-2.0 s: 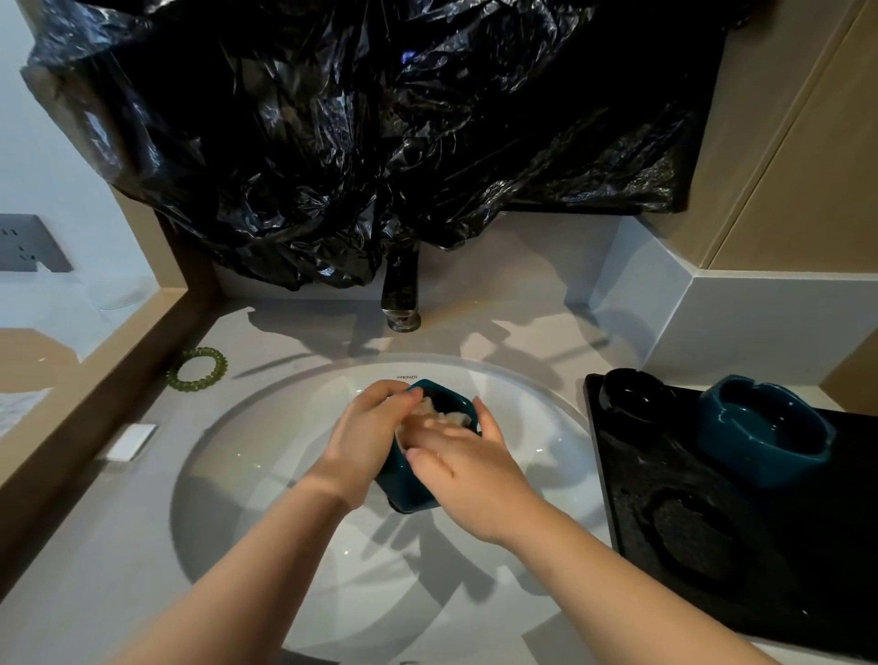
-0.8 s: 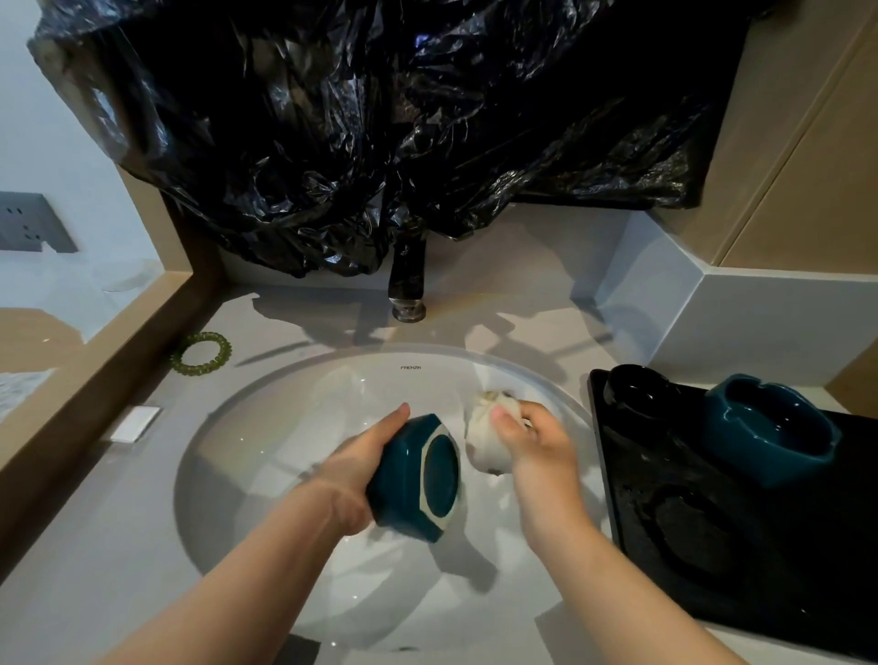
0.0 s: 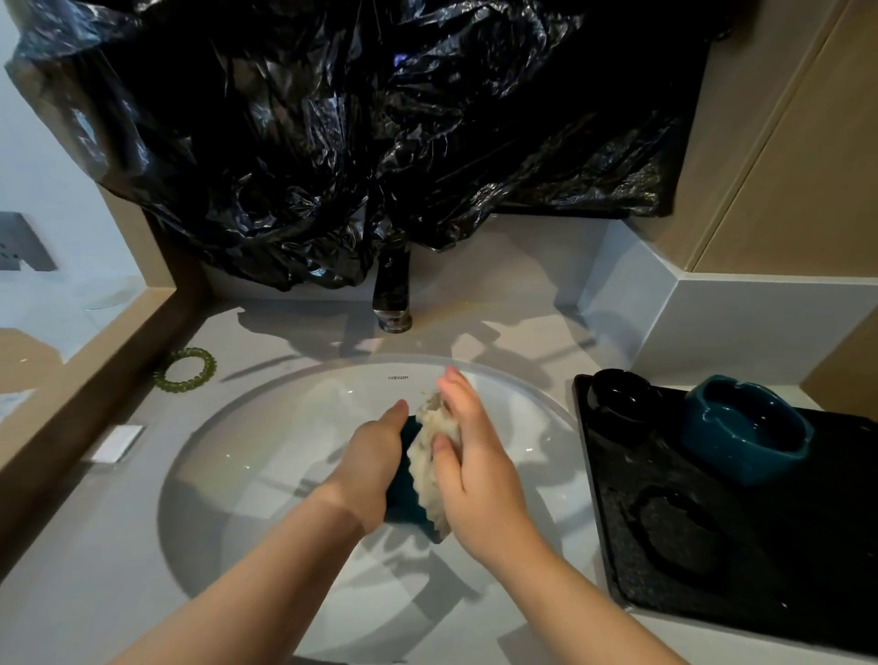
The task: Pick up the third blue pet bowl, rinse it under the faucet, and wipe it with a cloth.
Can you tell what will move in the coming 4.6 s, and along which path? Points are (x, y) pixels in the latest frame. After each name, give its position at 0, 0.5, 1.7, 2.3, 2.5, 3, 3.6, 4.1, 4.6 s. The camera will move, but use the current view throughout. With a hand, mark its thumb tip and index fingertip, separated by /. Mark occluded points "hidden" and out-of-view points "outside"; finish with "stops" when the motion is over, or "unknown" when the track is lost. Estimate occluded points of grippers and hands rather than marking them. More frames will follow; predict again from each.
teal hexagonal ceramic bowl: (409, 477) (407, 466) (431, 450) (446, 390) (408, 383) (367, 383) (383, 384) (414, 438) (407, 420)
cream polka-dot cloth: (432, 459) (452, 430) (455, 412) (480, 441) (445, 401) (384, 375) (424, 388) (432, 393) (433, 479)
left hand: (408, 399)/(442, 433) (406, 394)/(423, 430) (433, 363)/(451, 405) (393, 351)/(436, 352) (374, 352)/(425, 366) (356, 360)/(391, 368) (371, 371)/(409, 366) (397, 372)/(424, 396) (377, 356)/(416, 383)
right hand: (429, 427)/(426, 369) (460, 359)/(460, 383) (452, 377)/(438, 384) (506, 390)/(486, 376) (447, 399)/(453, 363) (379, 420)/(354, 414) (410, 422)/(384, 382) (429, 401)/(406, 368) (428, 417)/(401, 401)

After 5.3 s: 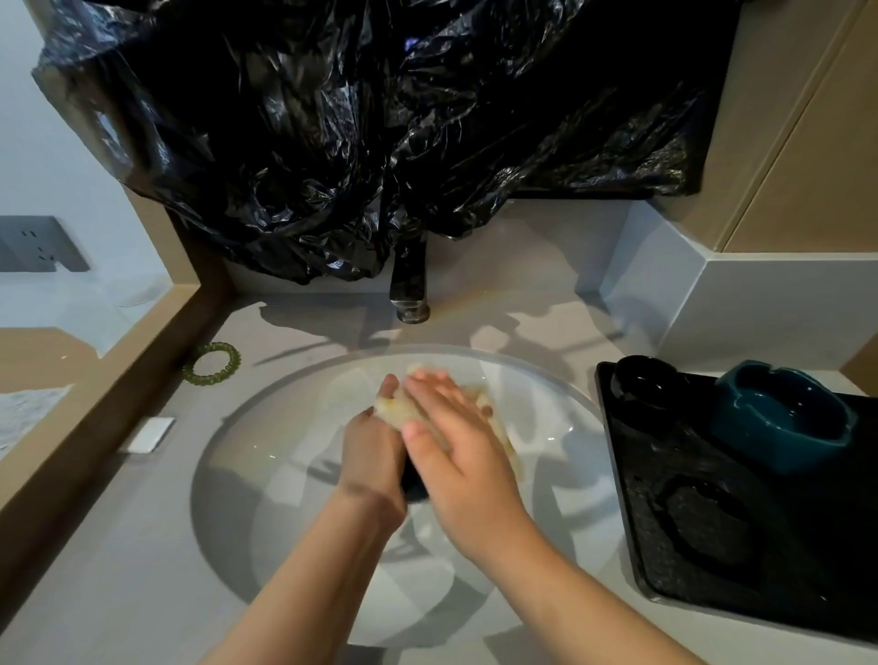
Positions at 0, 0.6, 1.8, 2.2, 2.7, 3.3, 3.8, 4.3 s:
teal hexagonal ceramic bowl: (414, 459) (406, 409) (441, 440) (467, 375) (437, 418) (428, 430) (437, 424) (432, 417)
cream polka-dot cloth: (446, 415) (417, 366) (471, 391) (482, 481) (464, 450) (489, 533) (461, 518) (498, 480)
left hand: (401, 390)/(433, 390) (385, 331)/(419, 354) (435, 358)/(471, 386) (414, 340)/(450, 350) (433, 368)/(473, 394) (417, 379)/(464, 397) (425, 381)/(458, 398) (423, 379)/(409, 389)
right hand: (404, 415)/(392, 361) (420, 373)/(405, 320) (448, 327)/(432, 355) (521, 321)/(472, 346) (420, 400)/(425, 438) (414, 484)/(416, 400) (407, 453)/(427, 450) (466, 364)/(491, 424)

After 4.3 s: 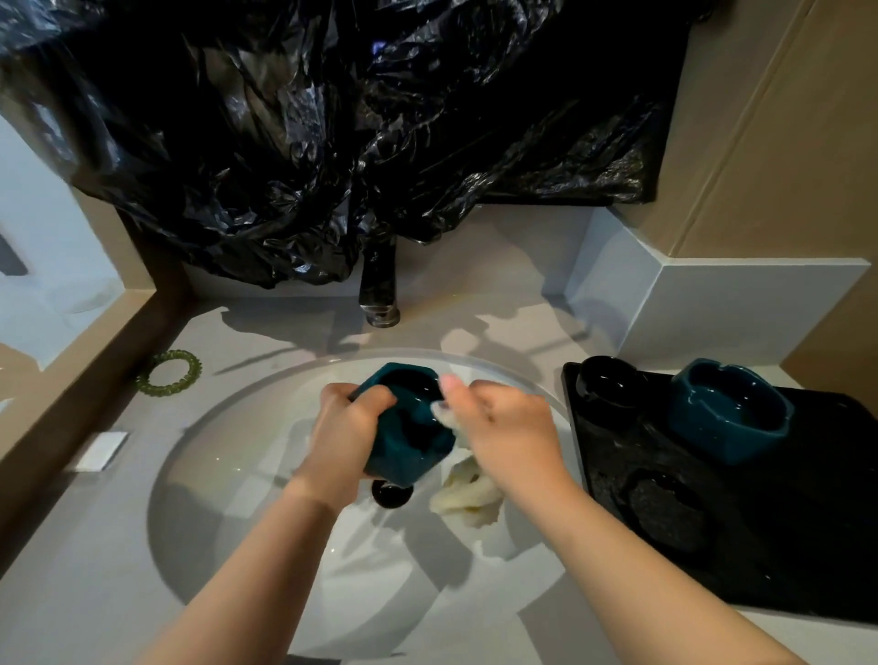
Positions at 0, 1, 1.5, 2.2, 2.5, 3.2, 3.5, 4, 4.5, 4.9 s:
teal hexagonal ceramic bowl: (403, 422) (857, 421) (855, 442) (851, 411) (815, 386) (809, 380) (819, 379) stops
cream polka-dot cloth: (469, 483) outside outside outside (850, 494) (819, 477) (822, 477) (828, 481) (834, 484) (841, 449)
teal hexagonal ceramic bowl: (730, 410) (744, 399) (749, 395) (717, 397) (703, 385) (706, 382) (706, 383) (712, 387) stops
small black bowl: (610, 388) (610, 388) (610, 388) (610, 388) (610, 388) (610, 388) (610, 388) (592, 381) (617, 381) (651, 385)
left hand: (393, 384)/(380, 395) (834, 391)/(810, 388) (793, 419)/(772, 399) (759, 449)/(744, 431) (763, 420)/(738, 397) (753, 415)/(748, 379) (747, 436)/(745, 393) (596, 430)/(599, 421) (613, 436)/(626, 400) (813, 468)/(783, 421)
right hand: (437, 369)/(462, 427) outside outside (821, 436)/(829, 441) (790, 412)/(809, 419) (790, 407)/(796, 400) (803, 407)/(800, 379) (737, 425)/(721, 395) (733, 427)/(720, 396) (806, 412)/(810, 403)

